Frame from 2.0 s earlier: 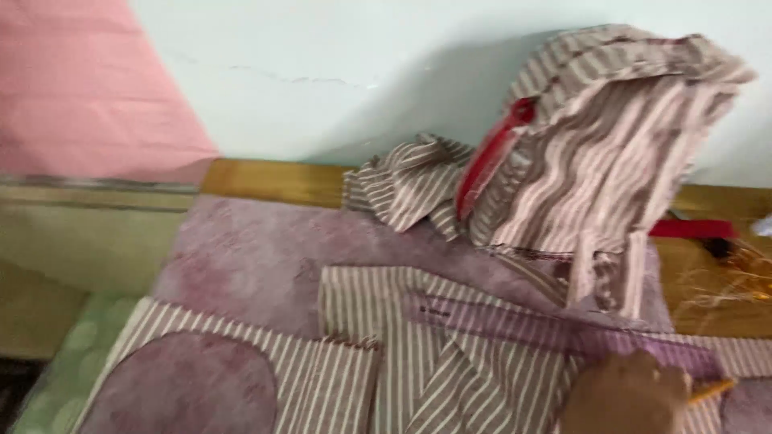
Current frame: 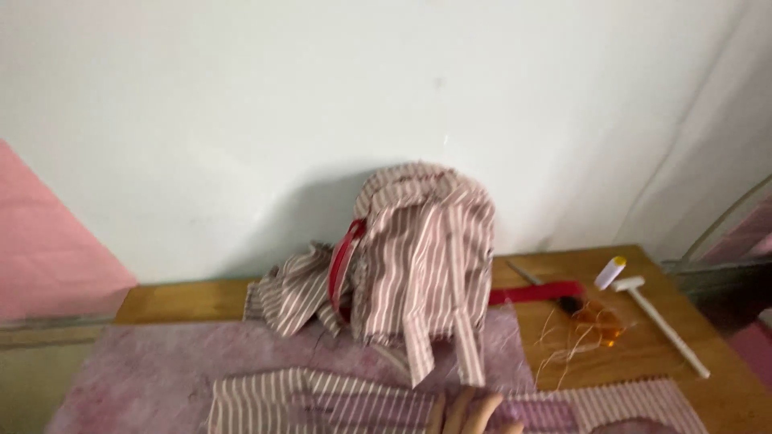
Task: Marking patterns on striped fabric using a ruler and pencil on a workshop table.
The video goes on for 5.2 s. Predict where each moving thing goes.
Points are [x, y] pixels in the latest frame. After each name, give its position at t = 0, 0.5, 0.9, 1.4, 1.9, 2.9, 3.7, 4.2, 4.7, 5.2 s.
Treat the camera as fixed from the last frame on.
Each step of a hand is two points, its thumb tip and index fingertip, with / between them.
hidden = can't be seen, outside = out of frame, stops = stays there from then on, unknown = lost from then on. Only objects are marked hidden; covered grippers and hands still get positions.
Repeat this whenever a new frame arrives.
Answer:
translucent purple ruler: [440, 415] [432, 419] [431, 425] [443, 424] [441, 427] outside outside outside outside outside
orange pencil: hidden hidden hidden [622, 337] [635, 381] [595, 379] [740, 418] outside outside outside
left hand: [509, 422]/[511, 414] [517, 410]/[498, 395] outside/[524, 422] outside/[526, 424] outside/[538, 426] outside/[537, 433] outside/[519, 420] outside/[524, 430] outside outside

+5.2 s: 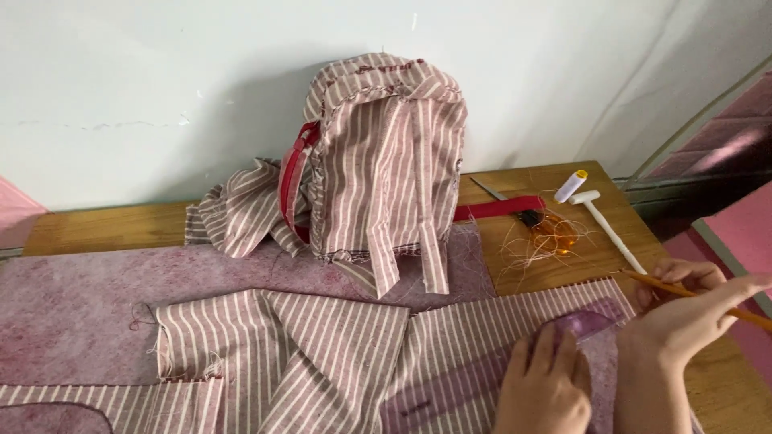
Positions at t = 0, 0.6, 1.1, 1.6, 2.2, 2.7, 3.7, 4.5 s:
translucent purple ruler: [504, 366] [506, 359] stops
orange pencil: [712, 304] [701, 317] [697, 306] [689, 297] [656, 267] [622, 259] [628, 260] [664, 314]
left hand: [587, 380]/[577, 360] [585, 388]/[589, 352] [595, 392]/[591, 346] [598, 371]/[589, 357] [600, 387]/[589, 354] [592, 385]/[582, 353] [593, 382]/[582, 354] [589, 403]/[586, 350]
right hand: [766, 287]/[679, 284] [738, 300]/[654, 298] [746, 292]/[658, 292] [738, 274]/[637, 280] [644, 241]/[576, 291] [594, 235]/[563, 304] [600, 238]/[559, 299] [675, 263]/[625, 281]

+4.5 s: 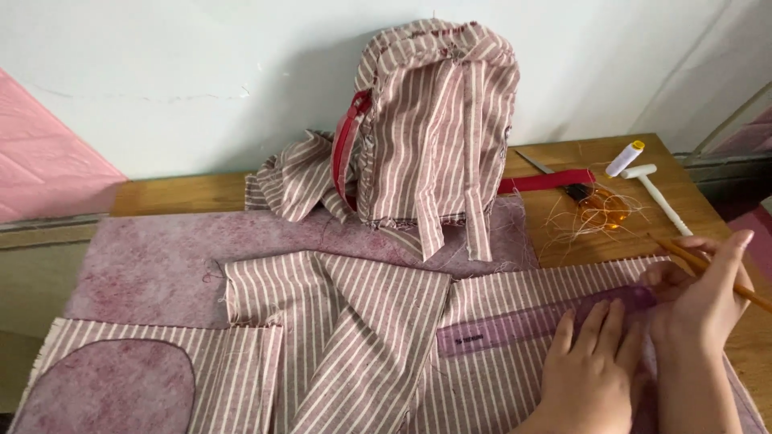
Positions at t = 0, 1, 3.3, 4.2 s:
translucent purple ruler: [552, 319] [560, 315] [584, 322] [573, 319]
orange pencil: [730, 285] outside outside outside
left hand: [639, 371]/[638, 319] [643, 370]/[641, 317] [637, 409]/[597, 430] [628, 400]/[635, 350]
right hand: [747, 231]/[686, 251] [765, 231]/[681, 254] outside/[672, 254] outside/[763, 273]

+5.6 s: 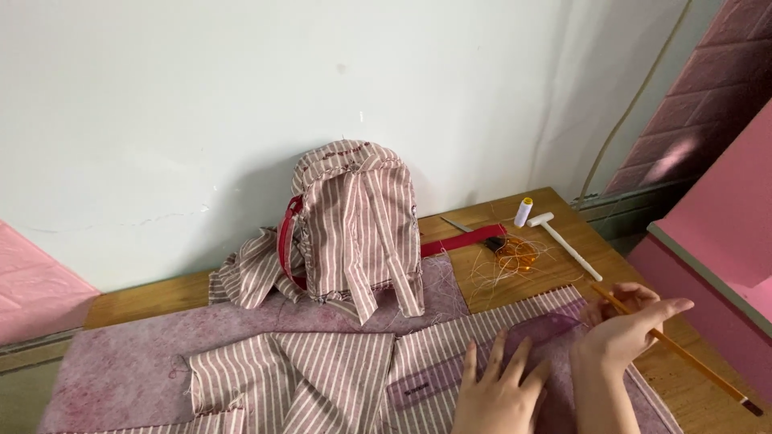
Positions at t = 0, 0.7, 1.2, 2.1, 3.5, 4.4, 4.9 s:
orange pencil: [667, 342] [676, 333] [688, 345] [696, 334] [651, 286] [613, 275] [610, 276]
left hand: [549, 404]/[549, 363] [561, 402]/[538, 348] [562, 399]/[526, 341] [552, 394]/[521, 346] [547, 399]/[517, 345] [534, 395]/[515, 346] [534, 397]/[515, 346]
right hand: [686, 308]/[622, 293] [691, 304]/[626, 292] [716, 324]/[645, 299] [715, 312]/[635, 300] [667, 273]/[632, 295] [608, 261]/[604, 264] [603, 265]/[604, 267]

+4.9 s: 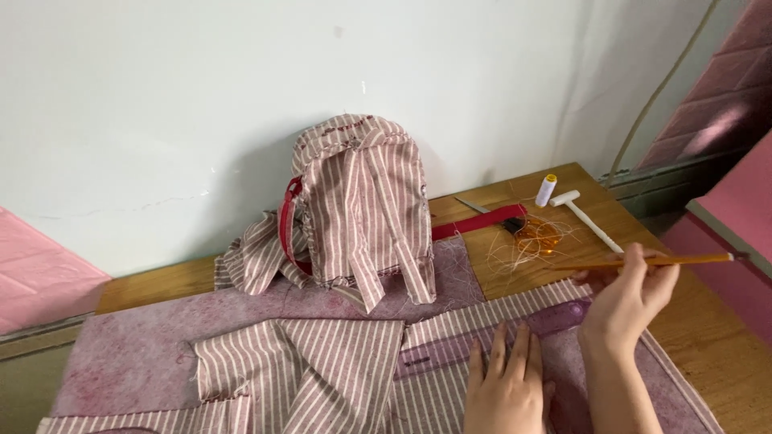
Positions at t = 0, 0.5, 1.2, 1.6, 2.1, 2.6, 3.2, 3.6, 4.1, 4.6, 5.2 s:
translucent purple ruler: [499, 338] [501, 337] [505, 337] [501, 337] [500, 338] [499, 337] [501, 338] [508, 339] [517, 330] stops
orange pencil: [645, 262] [646, 265] [636, 285] [628, 284] [627, 285] [636, 296] [630, 296] [599, 305] [491, 278] [451, 295] [459, 298]
left hand: [554, 390]/[534, 336] [553, 387]/[536, 339] [556, 393]/[535, 338] [557, 393]/[537, 338] [553, 391]/[536, 337] [556, 394]/[536, 338] [555, 391]/[536, 337] [549, 387]/[535, 336] [530, 365]/[534, 339] stops
right hand: [637, 249]/[639, 251] [654, 251]/[642, 258] [596, 240]/[615, 265] [613, 239]/[577, 239] [575, 244]/[579, 243] [581, 244]/[587, 255] [581, 247]/[586, 256] [549, 250]/[557, 245] [447, 247]/[445, 237] [415, 276]/[439, 275] [428, 262]/[447, 278]

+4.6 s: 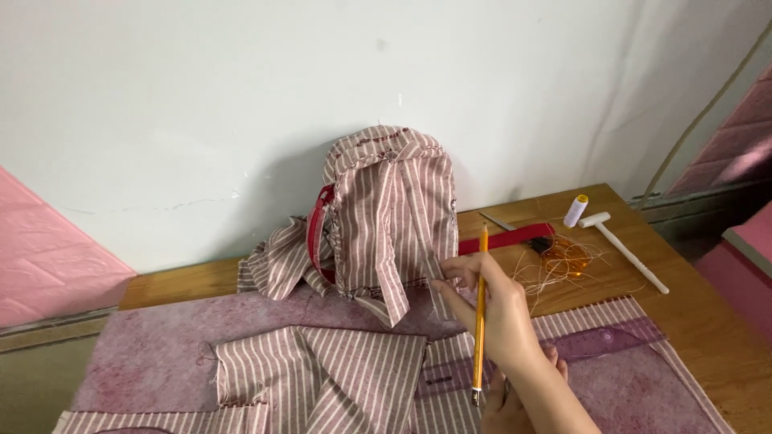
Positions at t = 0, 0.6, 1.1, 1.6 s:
orange pencil: [480, 313] [489, 317] [514, 300] [512, 307]
left hand: [556, 394]/[559, 357] [558, 395]/[560, 361] [551, 388]/[554, 365] [547, 386]/[548, 370]
right hand: [442, 291]/[469, 292] [457, 278]/[478, 295] [483, 268]/[497, 278] [480, 269]/[490, 275]

